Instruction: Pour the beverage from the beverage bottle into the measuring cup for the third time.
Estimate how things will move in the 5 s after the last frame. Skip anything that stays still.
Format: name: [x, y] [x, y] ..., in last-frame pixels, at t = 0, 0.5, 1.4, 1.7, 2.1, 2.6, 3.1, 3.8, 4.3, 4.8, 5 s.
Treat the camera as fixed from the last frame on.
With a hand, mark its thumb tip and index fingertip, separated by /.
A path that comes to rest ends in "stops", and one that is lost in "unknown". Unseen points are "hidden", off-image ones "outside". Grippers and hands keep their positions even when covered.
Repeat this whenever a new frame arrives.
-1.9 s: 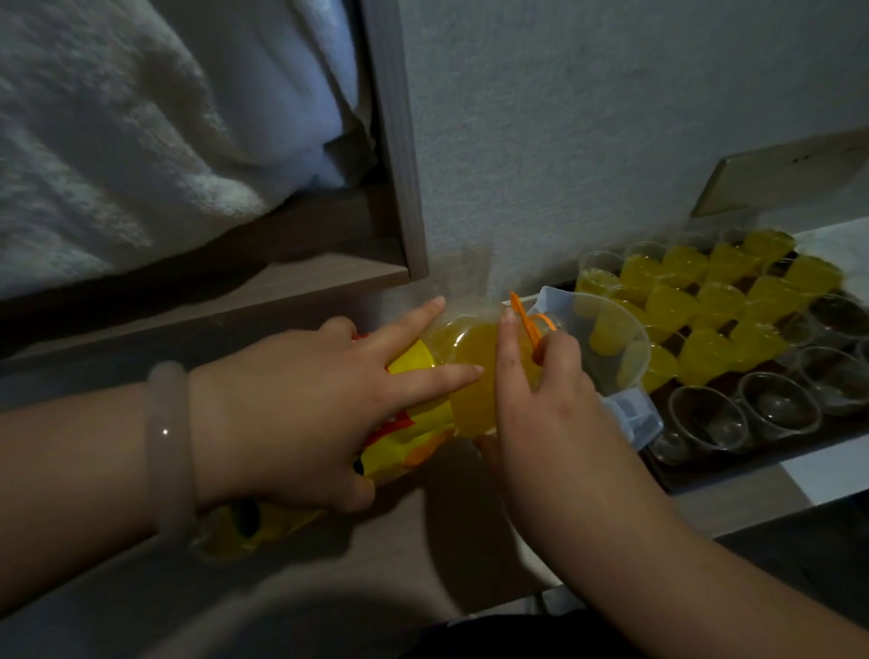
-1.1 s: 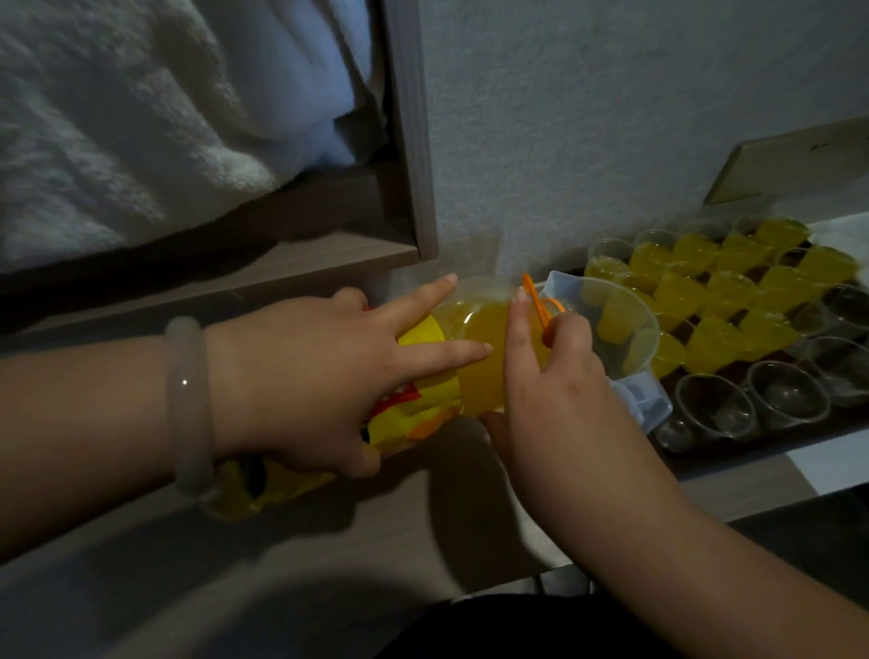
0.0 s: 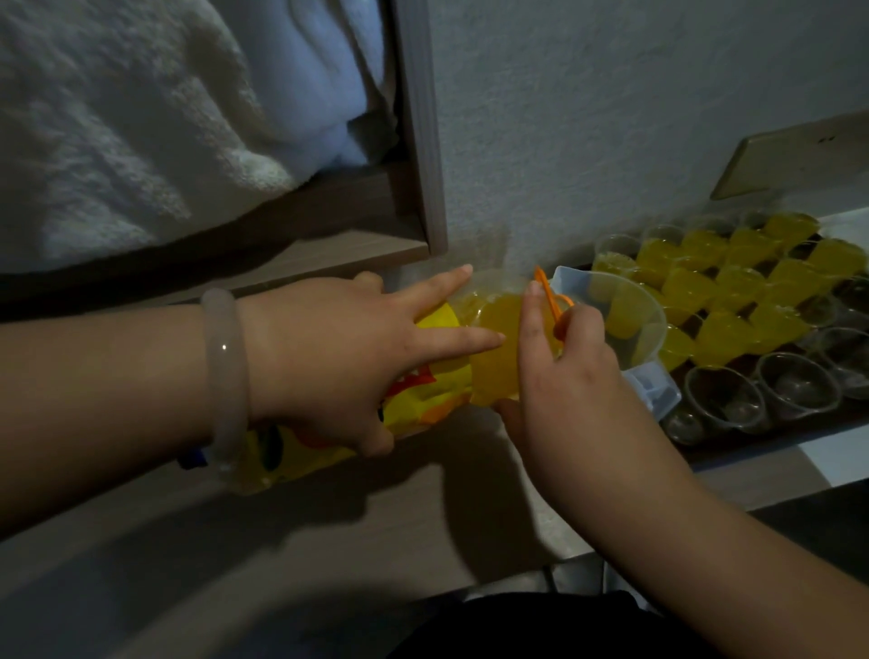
large juice bottle with orange handle: [424, 370] [425, 368] [425, 364] [424, 361] [425, 358] [426, 356] [431, 366] [432, 372] [433, 371] [443, 390] [460, 393]
left hand: [396, 453]/[519, 337] [395, 453]/[521, 338] [393, 446]/[519, 336] [390, 447]/[519, 335] [389, 442]/[522, 331] [389, 440]/[523, 328] [395, 456]/[529, 339] [397, 463]/[532, 344] [400, 465]/[533, 349] [437, 484]/[526, 352] [462, 485]/[508, 356]
right hand: [507, 388]/[538, 261] [514, 415]/[541, 282] [515, 424]/[549, 288] [520, 435]/[552, 307] [517, 438]/[555, 306] [510, 417]/[556, 295] [515, 437]/[556, 298] [521, 436]/[559, 298] [507, 406]/[558, 272] [534, 409]/[549, 286] [567, 363]/[550, 288]

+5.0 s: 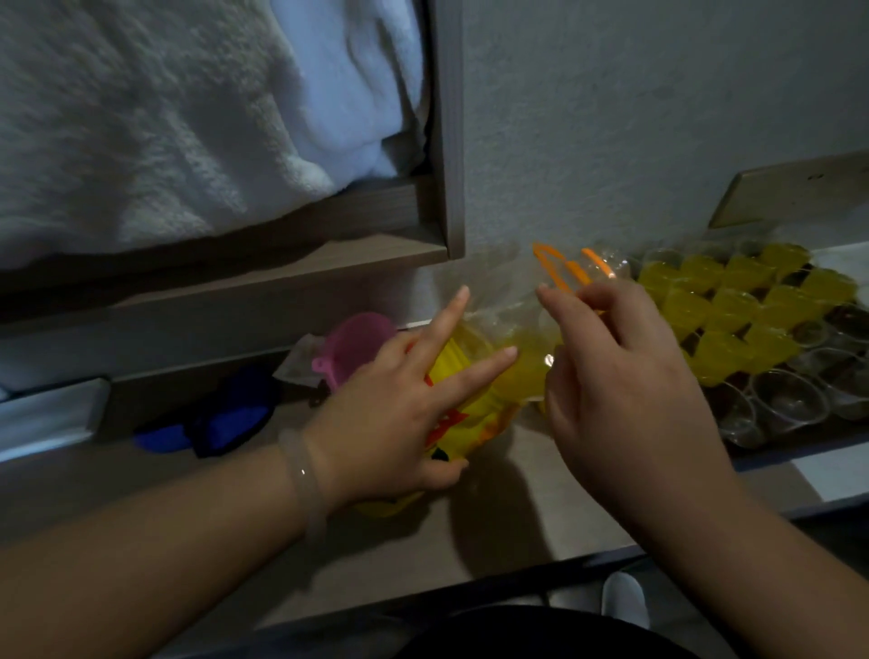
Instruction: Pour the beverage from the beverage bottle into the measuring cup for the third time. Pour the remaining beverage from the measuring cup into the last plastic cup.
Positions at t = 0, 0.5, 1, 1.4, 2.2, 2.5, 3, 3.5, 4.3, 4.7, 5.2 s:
large juice bottle with orange handle: [468, 383] [471, 367] [463, 365] [458, 375] [424, 400] stops
clear plastic measuring jug: [602, 351] [602, 351] [602, 351] [602, 351] [602, 351] [607, 351] [598, 343] [652, 282] [803, 216] [821, 195] outside
left hand: [467, 470]/[514, 348] [473, 466]/[464, 362] [490, 446]/[437, 356] [456, 461]/[436, 374] [618, 409]/[636, 360] [637, 384]/[640, 345] [644, 340]/[637, 305] [736, 286]/[752, 237] [783, 249]/[778, 216] [741, 230]/[742, 202] [840, 251]/[820, 233]
right hand: [567, 353]/[553, 287] [524, 342]/[529, 341] [503, 366]/[504, 347] [508, 369]/[496, 340] [627, 374]/[630, 350] [656, 364]/[687, 350] [639, 352]/[643, 394] [794, 268]/[776, 324] outside outside outside

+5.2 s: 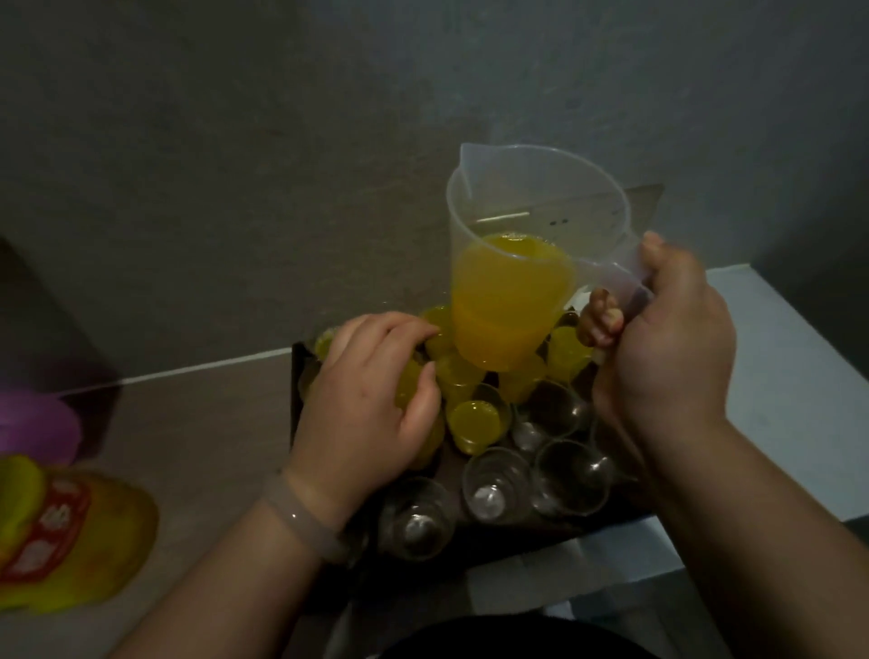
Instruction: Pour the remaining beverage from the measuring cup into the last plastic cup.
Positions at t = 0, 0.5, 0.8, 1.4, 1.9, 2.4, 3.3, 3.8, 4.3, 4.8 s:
clear plastic measuring jug: [524, 261] [623, 247] [655, 238] [657, 244] [681, 232] [692, 237] [715, 251] [717, 251] [703, 253] [703, 257]
left hand: [429, 365]/[430, 332] [531, 416]/[521, 370] [530, 413]/[537, 361] [529, 430]/[562, 358] [565, 378]/[571, 333] [644, 386]/[582, 347] [663, 391]/[602, 358] [562, 399]/[560, 352] [546, 434]/[578, 364] [549, 429]/[574, 365]
right hand: [640, 236]/[613, 299] [756, 221]/[762, 281] [810, 217]/[774, 269] [802, 224]/[784, 277] [813, 215]/[805, 264] [830, 224]/[807, 258] [861, 230]/[834, 277] [864, 229]/[840, 282] [849, 233]/[818, 278] [848, 235]/[824, 281]

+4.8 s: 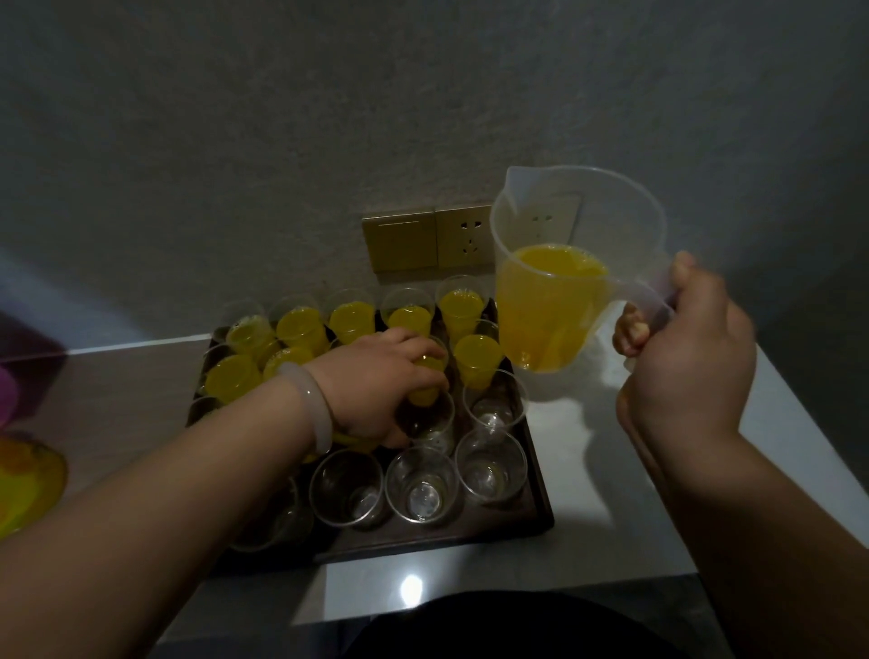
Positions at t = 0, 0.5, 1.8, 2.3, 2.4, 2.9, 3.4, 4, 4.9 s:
clear plastic measuring jug: [563, 270] [559, 271] [448, 273] [416, 297] [415, 296] [430, 296] [435, 296] [445, 299] [549, 259]
small clear plastic cup: [425, 419] [422, 422] [333, 303] [318, 314] [322, 317] [331, 320] [333, 320] [339, 316] [412, 356]
left hand: [416, 437]/[460, 373] [411, 444]/[454, 374] [358, 326]/[350, 242] [343, 342]/[339, 260] [345, 343]/[341, 261] [359, 348]/[356, 272] [364, 348]/[358, 269] [376, 341]/[368, 268] [428, 385]/[444, 286]
right hand: [684, 256]/[645, 304] [683, 256]/[648, 298] [545, 181]/[541, 242] [412, 170]/[446, 225] [407, 168]/[436, 211] [405, 167]/[449, 211] [406, 169]/[449, 205] [435, 166]/[480, 202] [682, 176]/[649, 226]

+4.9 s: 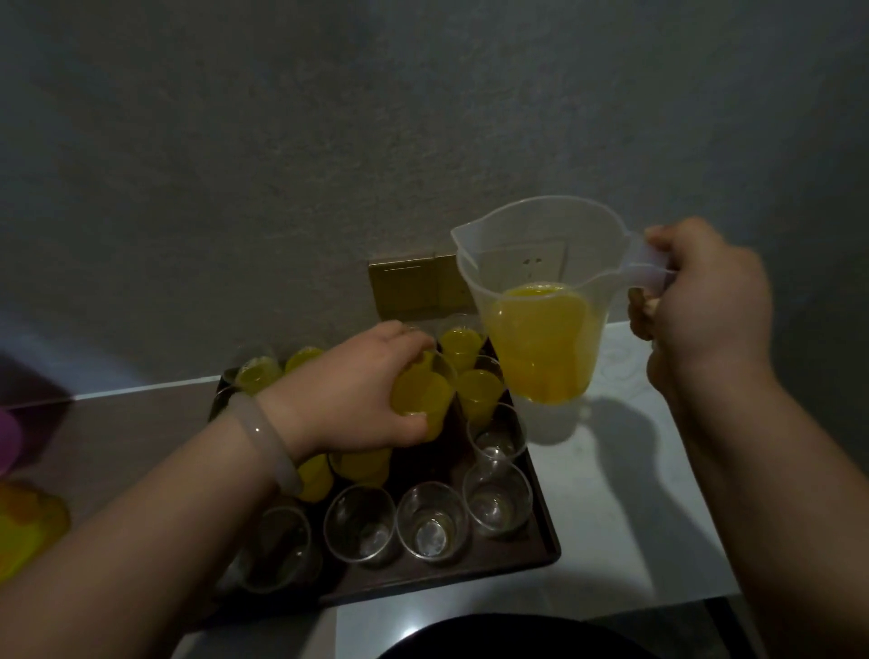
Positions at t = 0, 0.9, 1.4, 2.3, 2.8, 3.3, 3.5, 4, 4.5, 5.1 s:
clear plastic measuring jug: [543, 302] [565, 305] [557, 316] [572, 320] [590, 319] [586, 317] [581, 320] [592, 306] [531, 341] [526, 338]
small clear plastic cup: [422, 391] [440, 434] [432, 457] stops
small clear plastic cup: [496, 433] [496, 433] [496, 433] [496, 433] [496, 433] [499, 442] [497, 438] [481, 374] [417, 345] [416, 358]
left hand: [437, 418]/[448, 326] [437, 452]/[478, 381] [428, 472]/[471, 410] [469, 427]/[517, 374] [486, 439]/[537, 392] [494, 451]/[538, 401] [492, 449]/[534, 393] [480, 399]/[498, 316] [442, 365]/[437, 296] [440, 386]/[438, 309]
right hand: [650, 232]/[626, 273] [672, 241]/[645, 281] [659, 263]/[633, 300] [676, 270]/[649, 307] [690, 271]/[664, 310] [683, 272]/[656, 306] [678, 274]/[654, 311] [694, 256]/[670, 290] [573, 242]/[591, 288] [506, 225]/[547, 267]

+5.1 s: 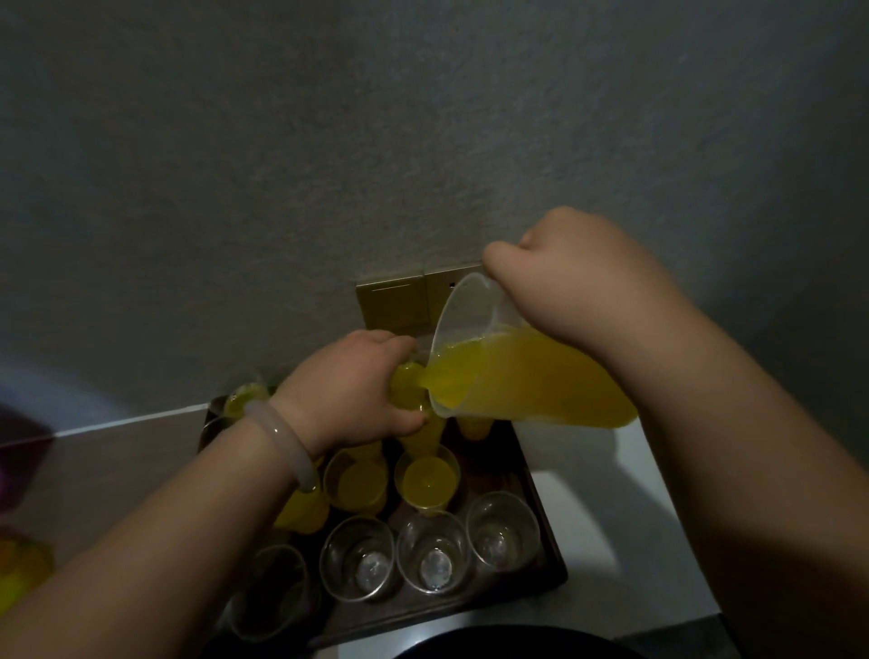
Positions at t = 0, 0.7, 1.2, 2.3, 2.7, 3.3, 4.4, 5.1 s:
clear plastic measuring jug: [523, 364] [518, 359] [516, 355] [590, 340] [599, 343] [579, 358] [586, 373] [588, 378]
small clear plastic cup: [410, 380] [407, 382] [399, 371] [500, 416] [502, 440] [494, 455] [502, 456] [502, 456]
left hand: [436, 410]/[431, 330] [431, 410]/[425, 337] [430, 393]/[418, 328] [509, 445]/[530, 364] [493, 463]/[528, 396] [487, 470]/[528, 414] [538, 544]/[507, 465] [533, 569]/[522, 476]
right hand: [496, 247]/[541, 290] [480, 243]/[532, 280] [526, 240]/[545, 281] [689, 285]/[662, 314] [692, 303]/[662, 329] [667, 327]/[648, 339] [681, 335]/[652, 367] [685, 342]/[662, 378]

